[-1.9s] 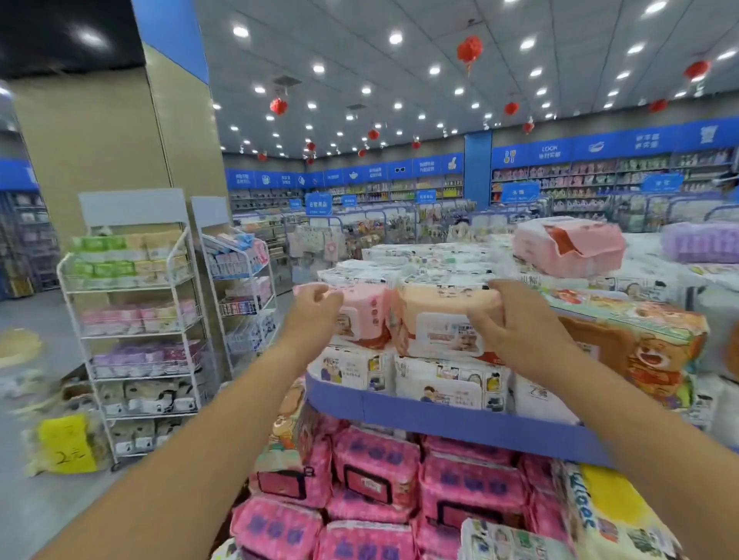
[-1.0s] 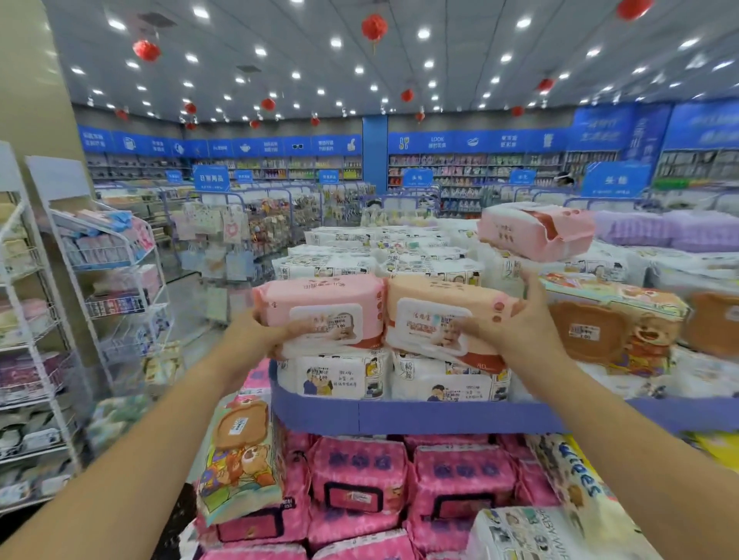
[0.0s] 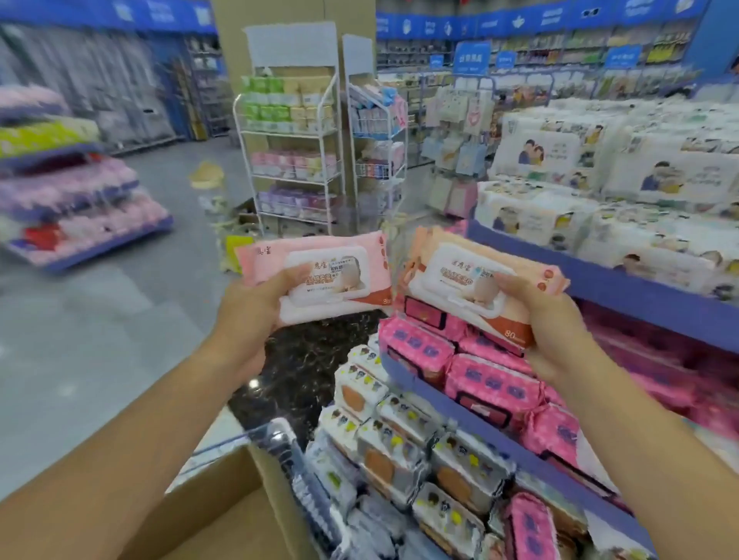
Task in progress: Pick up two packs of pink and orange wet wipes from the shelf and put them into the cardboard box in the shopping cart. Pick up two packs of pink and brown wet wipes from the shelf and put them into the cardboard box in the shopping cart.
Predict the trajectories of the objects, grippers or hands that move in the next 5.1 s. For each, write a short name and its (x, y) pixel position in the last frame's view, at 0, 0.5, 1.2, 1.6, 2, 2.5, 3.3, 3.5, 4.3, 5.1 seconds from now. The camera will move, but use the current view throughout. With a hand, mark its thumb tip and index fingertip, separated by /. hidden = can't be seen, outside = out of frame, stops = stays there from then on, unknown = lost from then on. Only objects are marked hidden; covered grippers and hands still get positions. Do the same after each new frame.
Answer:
light pink wet wipes pack: (318, 277) (41, 520) outside outside outside outside outside stops
light orange wet wipes pack: (479, 289) (236, 436) (192, 536) (200, 532) (210, 531) (198, 537) (153, 538) stops
left hand: (300, 278)/(296, 272) (29, 515)/(31, 514) outside outside outside outside (141, 502)/(155, 514) (154, 474)/(174, 471) (575, 250)/(576, 267) outside
right hand: (485, 284)/(484, 277) (233, 427)/(255, 421) (188, 526)/(205, 516) (199, 525)/(213, 518) (218, 515)/(231, 515) (210, 520)/(218, 522) (193, 498)/(208, 494) (214, 481)/(234, 473) outside outside

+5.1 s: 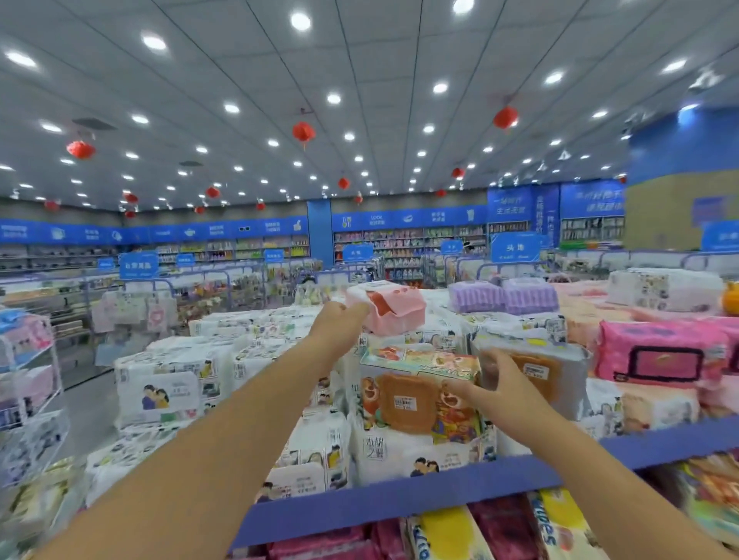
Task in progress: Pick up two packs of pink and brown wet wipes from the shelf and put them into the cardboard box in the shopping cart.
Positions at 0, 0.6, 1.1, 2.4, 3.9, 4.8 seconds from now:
light pink wet wipes pack: (388, 307) (389, 307) (394, 314) (231, 385) hidden hidden
cartoon bear wipes pack with brown lid: (418, 393) (422, 387) (419, 389) (387, 432) hidden hidden
left hand: (367, 304)/(362, 315) (366, 275)/(358, 291) (376, 294)/(360, 302) (208, 401)/(218, 399) unknown
right hand: (445, 377)/(474, 344) (433, 415)/(446, 363) (431, 412)/(445, 366) (416, 413)/(397, 418) unknown

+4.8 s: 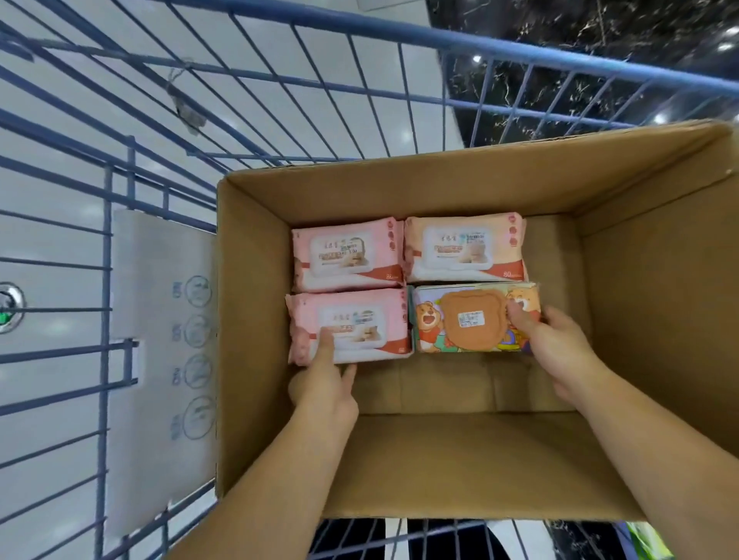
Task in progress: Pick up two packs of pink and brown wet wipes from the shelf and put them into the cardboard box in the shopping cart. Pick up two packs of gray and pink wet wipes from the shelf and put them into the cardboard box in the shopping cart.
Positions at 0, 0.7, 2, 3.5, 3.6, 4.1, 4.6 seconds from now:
light pink wet wipes pack: (349, 326) (331, 310) hidden hidden hidden hidden hidden
cartoon bear wipes pack with brown lid: (475, 319) (446, 314) hidden hidden hidden hidden hidden
right hand: (507, 302)/(507, 306) (485, 297)/(474, 311) unknown

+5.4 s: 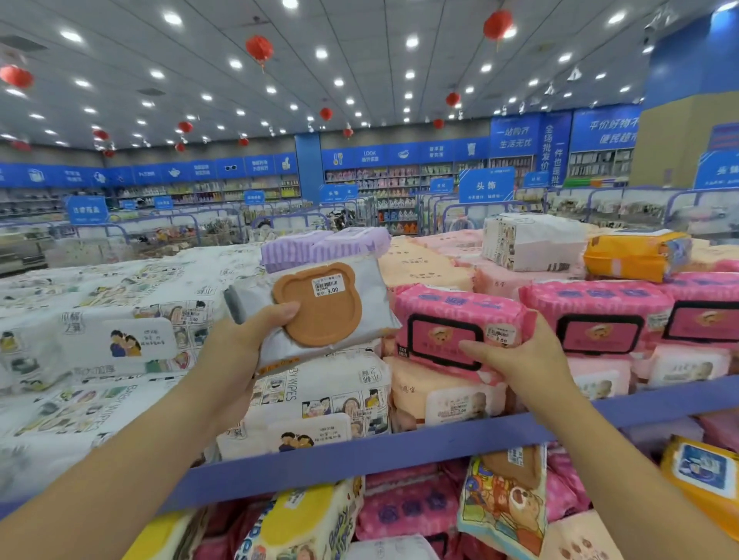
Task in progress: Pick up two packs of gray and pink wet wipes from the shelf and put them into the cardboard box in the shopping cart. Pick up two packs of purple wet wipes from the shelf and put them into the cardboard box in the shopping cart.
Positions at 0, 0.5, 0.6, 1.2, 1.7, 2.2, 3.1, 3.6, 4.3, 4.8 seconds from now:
gray wipes pack with brown lid: (312, 309) (113, 367) outside hidden hidden hidden hidden hidden hidden hidden
hot pink wipes pack with black-rimmed lid: (460, 331) (344, 349) (246, 382) hidden hidden hidden hidden hidden hidden hidden
left hand: (294, 308)/(296, 295) (37, 382)/(81, 368) outside unknown
right hand: (459, 345)/(499, 306) (353, 354)/(352, 353) (256, 385)/(274, 376) unknown

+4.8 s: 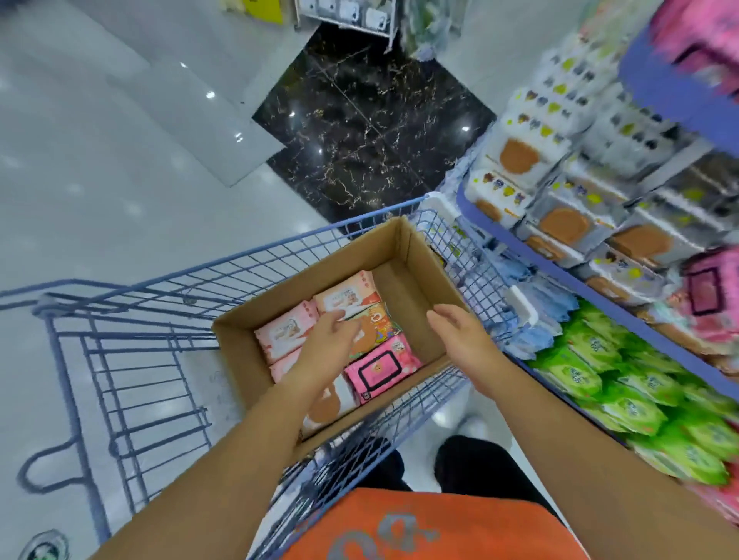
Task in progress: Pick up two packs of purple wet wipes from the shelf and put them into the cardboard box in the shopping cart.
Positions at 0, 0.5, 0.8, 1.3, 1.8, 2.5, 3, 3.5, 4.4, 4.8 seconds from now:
left hand: (358, 314)/(348, 306) (664, 192)/(629, 174) outside unknown
right hand: (429, 312)/(431, 308) outside/(728, 214) outside unknown

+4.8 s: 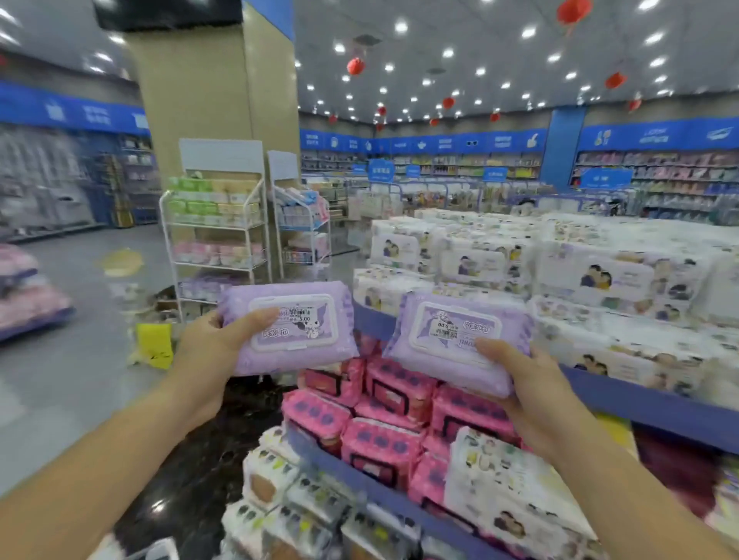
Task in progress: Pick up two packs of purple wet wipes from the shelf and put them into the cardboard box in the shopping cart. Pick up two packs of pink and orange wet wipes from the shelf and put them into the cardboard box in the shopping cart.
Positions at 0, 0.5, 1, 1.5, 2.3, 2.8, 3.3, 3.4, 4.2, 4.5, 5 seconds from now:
purple wet wipes pack: (289, 327) outside outside outside outside outside outside outside hidden hidden hidden
purple wet wipes pack: (458, 341) (157, 485) outside outside outside outside outside outside hidden hidden hidden
left hand: (287, 315)/(276, 308) outside outside outside outside outside outside outside outside outside outside
right hand: (475, 343)/(471, 327) (165, 487)/(171, 472) outside outside outside outside outside outside outside outside unknown

